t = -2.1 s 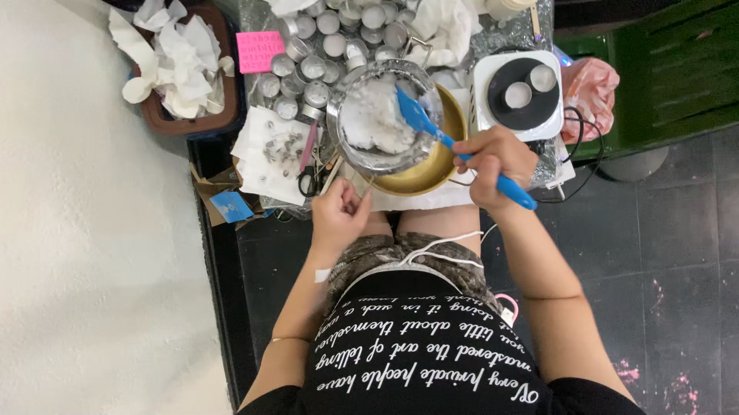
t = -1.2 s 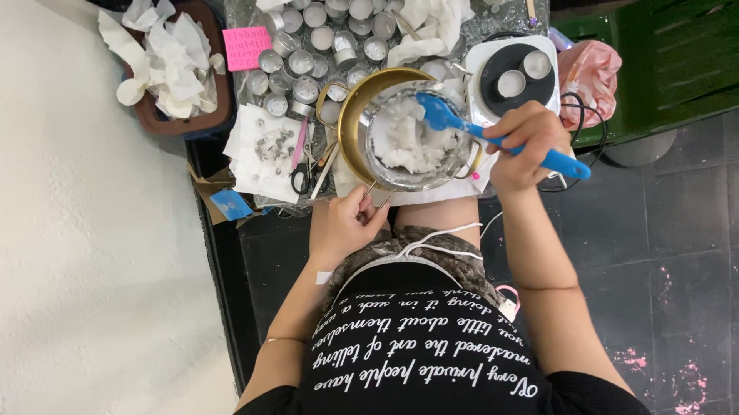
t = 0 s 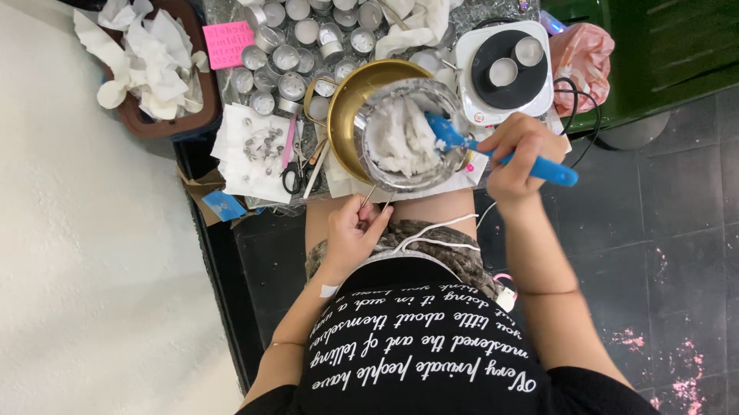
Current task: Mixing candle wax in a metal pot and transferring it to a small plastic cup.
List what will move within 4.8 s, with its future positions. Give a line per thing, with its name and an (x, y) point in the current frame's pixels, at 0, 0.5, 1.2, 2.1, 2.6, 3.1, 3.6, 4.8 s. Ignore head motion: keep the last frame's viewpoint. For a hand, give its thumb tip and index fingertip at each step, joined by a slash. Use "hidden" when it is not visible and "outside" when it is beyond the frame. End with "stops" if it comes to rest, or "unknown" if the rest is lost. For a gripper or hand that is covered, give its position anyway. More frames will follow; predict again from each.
small metal melting pot with wax: (412, 135) (387, 117) (309, 124) (230, 146) (232, 129) (234, 121) (360, 145) (403, 144)
blue silicone spatula: (497, 152) (470, 163) (375, 162) (291, 182) (292, 165) (287, 154) (402, 185) (455, 165)
gold pan with handles: (385, 120) (385, 120) (399, 120) outside outside outside outside hidden
left hand: (390, 210)/(363, 223) (387, 194)/(366, 207) (321, 205)/(299, 222) (263, 226)/(243, 246) (259, 207)/(239, 225) (260, 200)/(240, 217) (346, 211)/(327, 219) (390, 205)/(372, 208)
right hand: (526, 133)/(499, 158) (499, 142)/(475, 157) (463, 150)/(456, 150) outside outside outside (538, 134)/(553, 129) (472, 162)/(457, 159)

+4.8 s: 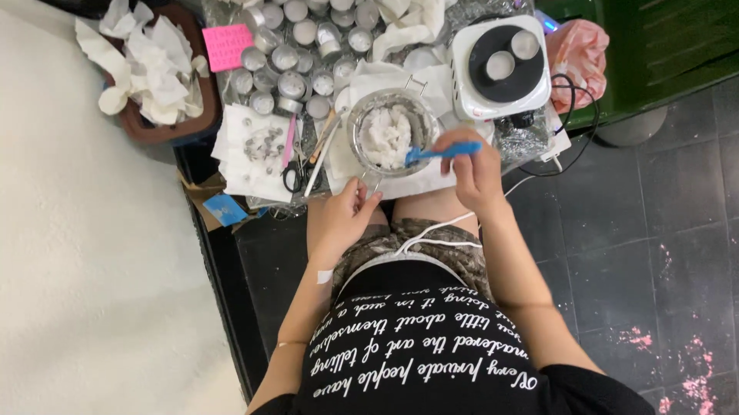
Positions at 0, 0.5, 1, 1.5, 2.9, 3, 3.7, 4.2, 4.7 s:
small metal melting pot with wax: (391, 133) (394, 132) (399, 132) (400, 129) (409, 129) (409, 130) (404, 133) stops
blue silicone spatula: (442, 151) (416, 131) (413, 111) (415, 97) (467, 124) (468, 135) (476, 113) (458, 114) (442, 96)
left hand: (380, 194)/(362, 198) (382, 191)/(363, 198) (382, 189)/(362, 198) (376, 185)/(353, 195) (394, 186)/(377, 194) (394, 189)/(376, 195) (381, 190)/(359, 197) (376, 189)/(364, 164) (370, 196)/(361, 167)
right hand: (458, 147)/(444, 145) (420, 125)/(422, 121) (422, 98)/(423, 95) (409, 97)/(416, 84) (469, 112)/(462, 129) (472, 124)/(463, 139) (502, 72)/(491, 85) (461, 112)/(465, 98) (448, 92)/(445, 87)

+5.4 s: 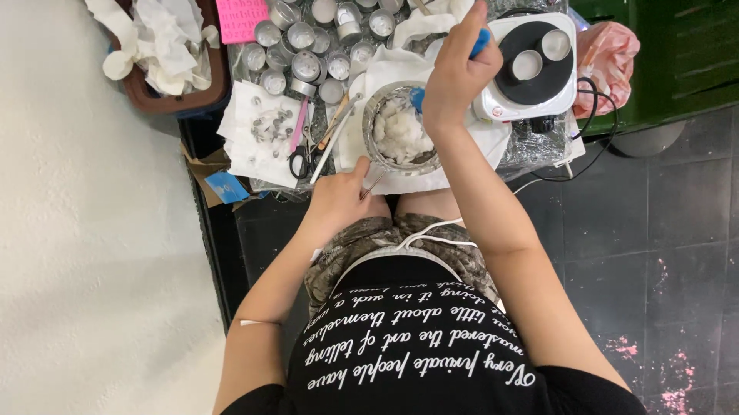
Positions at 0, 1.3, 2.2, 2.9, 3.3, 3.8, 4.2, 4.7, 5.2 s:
blue silicone spatula: (445, 75) (446, 91) (428, 109) (401, 103) (446, 95) (453, 98) (444, 121) (443, 121) (453, 124)
left hand: (368, 192)/(364, 168) (380, 167)/(352, 170) (391, 176)/(364, 180) (377, 163)/(361, 155) (384, 165)/(360, 162) (383, 165)/(361, 169) (386, 166)/(363, 169) stops
right hand: (479, 14)/(461, 58) (494, 67)/(486, 106) (465, 85)/(445, 111) (415, 96)/(435, 115) (503, 100)/(479, 118) (541, 81)/(508, 117) (505, 85)/(486, 125) (491, 76)/(480, 116) (529, 72)/(504, 113)

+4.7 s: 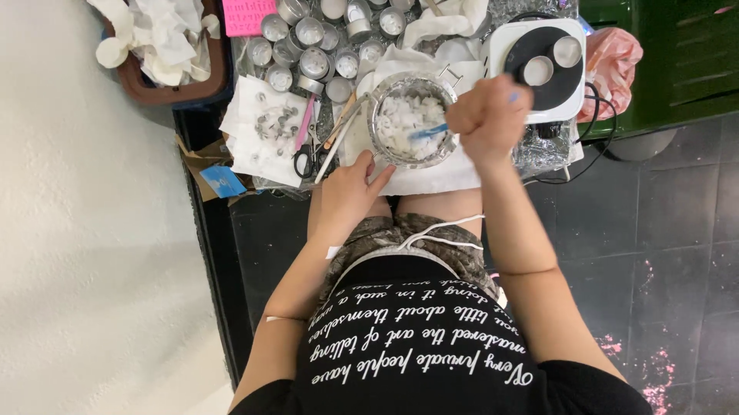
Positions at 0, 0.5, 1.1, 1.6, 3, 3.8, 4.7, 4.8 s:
blue silicone spatula: (453, 124) (463, 128) (448, 102) (432, 117) (469, 140) (449, 105) (477, 122) (478, 114)
left hand: (392, 168)/(368, 172) (394, 169)/(370, 174) (394, 171)/(372, 173) (391, 169)/(369, 176) (392, 168)/(370, 176) (408, 176)/(385, 181) (394, 175)/(373, 180) (395, 174)/(373, 180)
right hand: (506, 80)/(491, 120) (546, 79)/(516, 118) (535, 43)/(503, 79) (469, 115)/(450, 136) (443, 136)/(470, 141) (479, 68)/(458, 97) (477, 102)/(479, 123) (485, 79)/(479, 109)

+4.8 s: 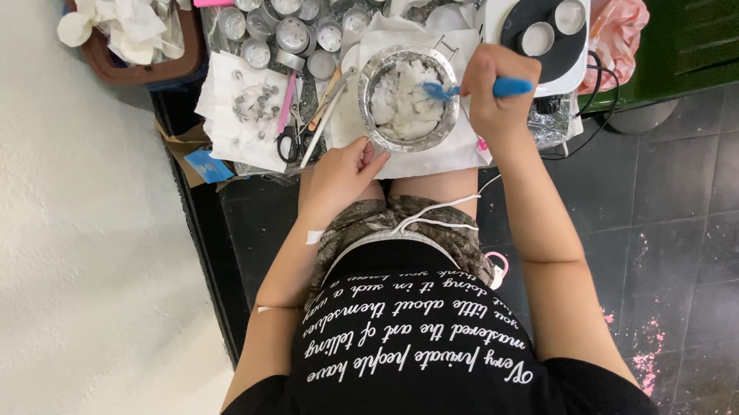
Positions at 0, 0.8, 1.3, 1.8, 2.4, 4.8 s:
small metal melting pot with wax: (409, 98) (410, 98) (399, 104) (395, 103) (402, 105) (354, 100)
blue silicone spatula: (473, 90) (485, 125) (474, 110) (470, 124) (447, 122) (398, 126)
left hand: (388, 158)/(365, 165) (396, 162)/(372, 167) (378, 161)/(357, 166) (371, 161)/(349, 164) (376, 162)/(355, 166) (336, 157)/(316, 167)
right hand: (480, 51)/(474, 85) (519, 88)/(496, 117) (490, 120)/(495, 99) (536, 130)/(487, 114) (473, 128)/(453, 115) unknown

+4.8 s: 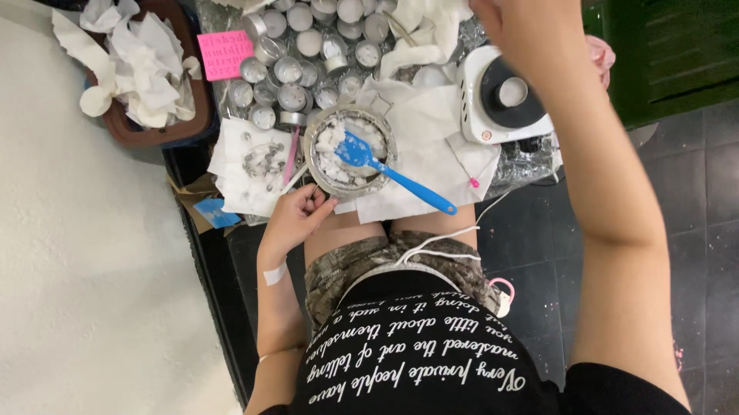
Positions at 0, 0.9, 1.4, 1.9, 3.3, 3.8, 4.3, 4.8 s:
small metal melting pot with wax: (349, 151) (322, 167) (376, 170) (370, 171) (348, 170) stops
blue silicone spatula: (390, 172) (374, 186) (466, 195) (471, 186) (384, 203) (381, 187) (364, 175) (389, 184)
left hand: (334, 203)/(316, 213) (320, 227)/(302, 241) (360, 231)/(334, 239) (359, 236)/(332, 249) (349, 227)/(328, 241) stops

